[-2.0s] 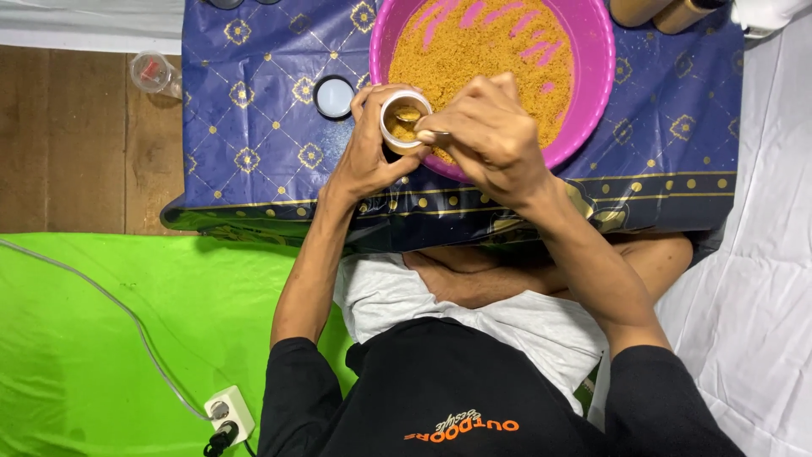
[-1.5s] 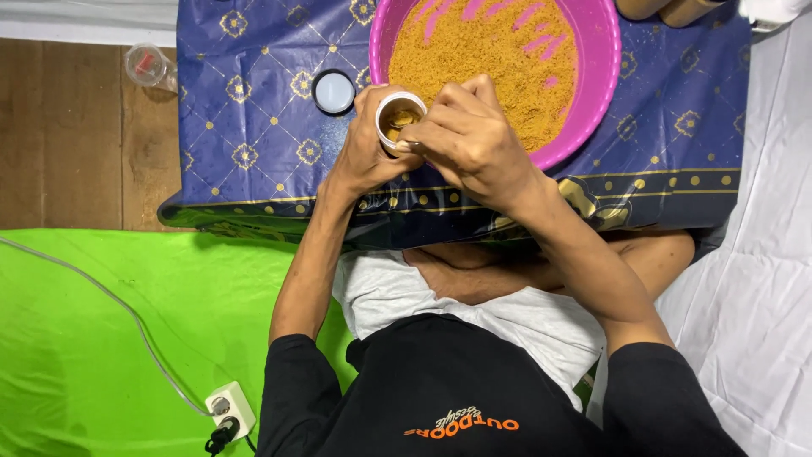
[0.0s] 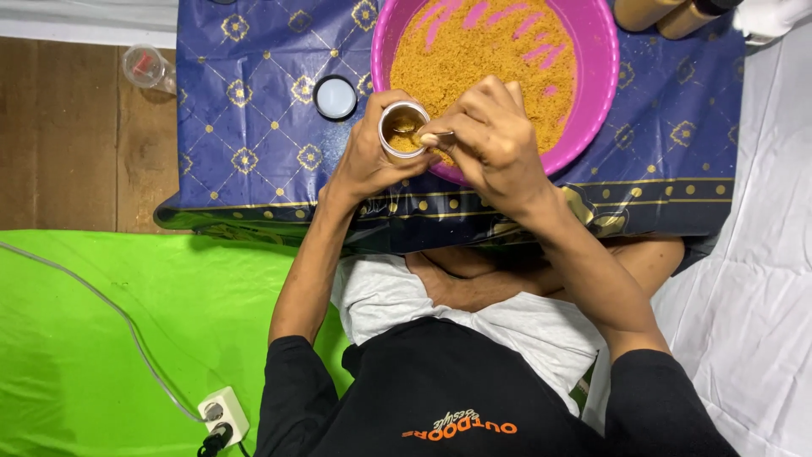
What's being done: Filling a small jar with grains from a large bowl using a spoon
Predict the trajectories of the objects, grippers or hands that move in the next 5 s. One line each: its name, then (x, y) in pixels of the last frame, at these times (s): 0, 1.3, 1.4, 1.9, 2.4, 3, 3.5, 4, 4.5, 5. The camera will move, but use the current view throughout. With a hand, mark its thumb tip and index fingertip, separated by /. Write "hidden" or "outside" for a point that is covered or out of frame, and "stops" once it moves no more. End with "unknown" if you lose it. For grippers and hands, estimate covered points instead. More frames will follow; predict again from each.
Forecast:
small clear plastic jar: (405, 131) (409, 118) (409, 115) (407, 118) (404, 123) (402, 126) (404, 124) (404, 129) (409, 124) (405, 118)
metal spoon: (421, 132) (424, 119) (426, 116) (420, 123) (415, 126) (410, 129) (419, 121) (431, 115) (428, 118) (423, 118)
left hand: (435, 160)/(413, 103) (439, 155)/(414, 88) (421, 150)/(408, 84) (432, 148)/(409, 89) (435, 153)/(412, 97) (432, 157)/(412, 102) (439, 155)/(417, 99) (435, 149)/(397, 98) (435, 155)/(412, 92) (435, 147)/(405, 82)
right hand: (428, 133)/(424, 132) (431, 122)/(417, 124) (426, 122)/(414, 120) (416, 127)/(413, 122) (419, 123)/(412, 124) (404, 127)/(410, 133) (420, 119)/(411, 123) (428, 111)/(428, 116) (426, 125)/(418, 122) (425, 121)/(418, 120)

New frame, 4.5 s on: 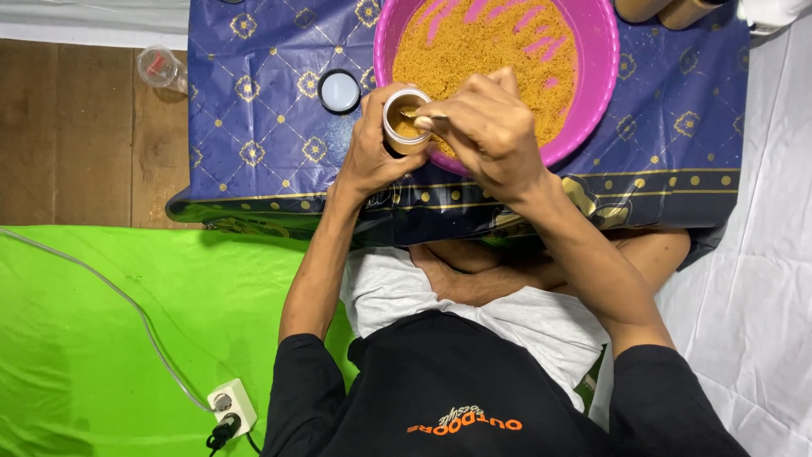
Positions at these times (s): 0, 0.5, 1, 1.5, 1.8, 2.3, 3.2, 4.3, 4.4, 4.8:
metal spoon: (425, 113) (420, 113) (429, 117) (425, 122) (416, 129) (427, 133) (521, 87) (520, 78) (520, 79) (513, 91)
left hand: (433, 152)/(410, 89) (433, 143)/(402, 80) (432, 157)/(411, 97) (431, 154)/(413, 96) (436, 153)/(410, 92) (434, 151)/(412, 96) (423, 145)/(396, 80) (435, 162)/(412, 97) stops
right hand: (422, 120)/(415, 117) (422, 116)/(415, 115) (432, 121)/(427, 118) (429, 125)/(420, 125) (417, 138)/(408, 128) (423, 139)/(423, 138) (546, 76)/(541, 77) (557, 57)/(541, 62) (554, 59)/(537, 62) (531, 85)/(519, 84)

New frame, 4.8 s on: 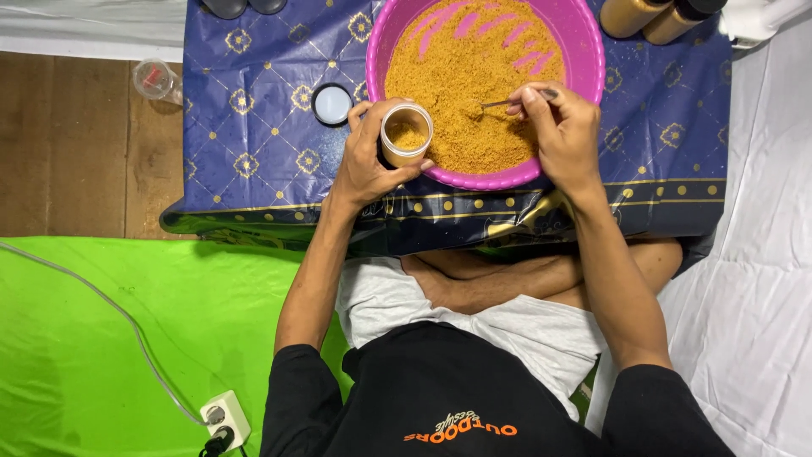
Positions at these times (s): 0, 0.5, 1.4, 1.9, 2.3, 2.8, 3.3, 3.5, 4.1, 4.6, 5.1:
metal spoon: (506, 102) (509, 101) (428, 136) (424, 119) (428, 119) (435, 124) (431, 121) (425, 125) (429, 132) (441, 112) (409, 105)
left hand: (433, 169)/(408, 107) (431, 169)/(409, 108) (435, 167)/(415, 109) (439, 171)/(418, 109) (424, 165)/(408, 99) (441, 166)/(412, 96) (447, 173)/(425, 107) (446, 170)/(425, 107) (442, 169)/(421, 109) (441, 171)/(416, 105) (427, 167)/(397, 104)
right hand: (523, 96)/(511, 94) (536, 89)/(524, 88) (430, 126)/(424, 133) (430, 91)/(426, 114) (443, 89)/(434, 114) (442, 102)/(435, 116) (436, 98)/(433, 104) (421, 107)/(419, 102) (426, 121)/(427, 122) (454, 82)/(448, 100) (408, 78)/(410, 96)

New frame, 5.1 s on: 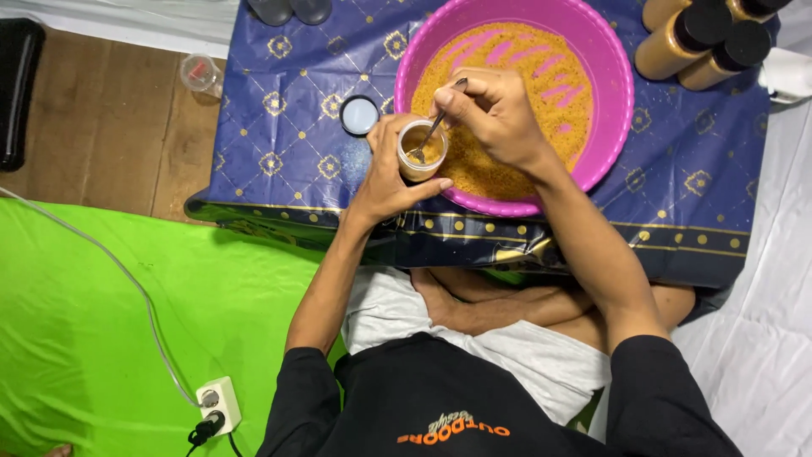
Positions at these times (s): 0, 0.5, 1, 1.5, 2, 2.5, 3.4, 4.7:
small clear plastic jar: (421, 150) (420, 135) (420, 133) (419, 138) (417, 138) (417, 129) (422, 134) (426, 140)
left hand: (448, 184)/(425, 122) (446, 168)/(415, 102) (451, 164)/(419, 109) (449, 158)/(418, 115) (448, 160)/(418, 112) (434, 162)/(412, 100) (453, 173)/(420, 109) (456, 181)/(426, 112)
right hand: (438, 99)/(438, 115) (442, 93)/(439, 108) (449, 87)/(445, 100) (442, 106)/(436, 111) (447, 98)/(444, 115) (447, 89)/(443, 111) (455, 94)/(453, 105) (460, 97)/(462, 122)

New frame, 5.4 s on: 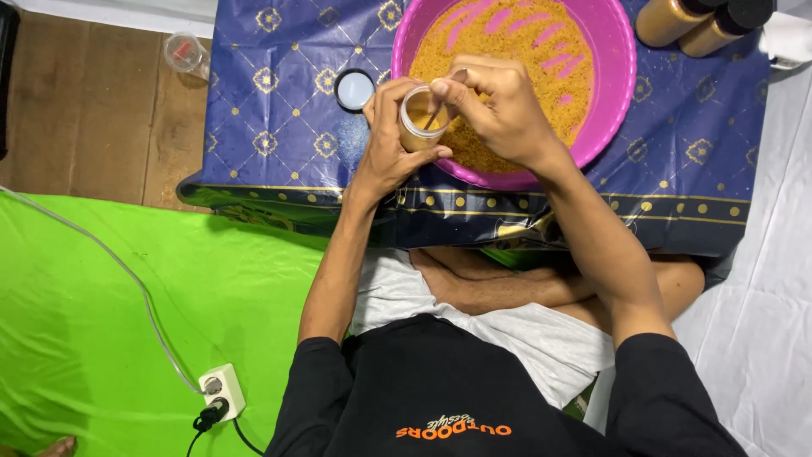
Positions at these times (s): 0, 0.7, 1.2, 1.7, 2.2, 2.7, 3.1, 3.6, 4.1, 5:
metal spoon: (440, 104) (457, 98) (456, 99) (446, 106) (454, 94) (452, 111) (445, 107) (455, 111) (462, 95) (455, 114)
left hand: (455, 156)/(424, 87) (455, 142)/(430, 84) (457, 147)/(430, 88) (462, 160)/(438, 94) (460, 155)/(425, 88) (461, 160)/(434, 91) (464, 157)/(427, 77) (467, 165)/(438, 96) stops
right hand: (431, 90)/(436, 109) (463, 73)/(466, 104) (461, 67)/(470, 107) (442, 79)/(441, 109) (458, 68)/(453, 60) (456, 86)/(452, 111) (453, 80)/(448, 101) (460, 87)/(459, 111) (479, 63)/(469, 94) (457, 92)/(458, 114)

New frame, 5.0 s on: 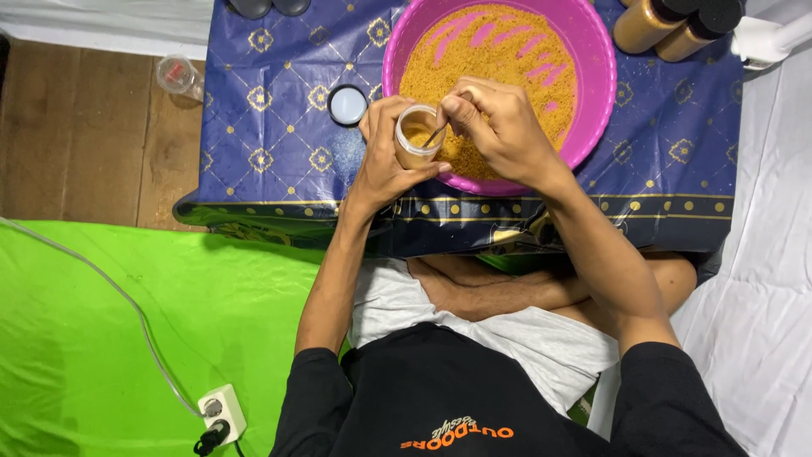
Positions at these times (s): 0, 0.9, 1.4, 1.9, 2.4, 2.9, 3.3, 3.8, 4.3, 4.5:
right hand: (443, 103)/(445, 124) (449, 94)/(449, 121) (439, 101)/(439, 122) (456, 87)/(449, 116) (462, 85)/(456, 113) (442, 99)/(444, 121) (450, 90)/(446, 109) (430, 108)/(432, 127) (436, 97)/(440, 122) (443, 90)/(441, 118)

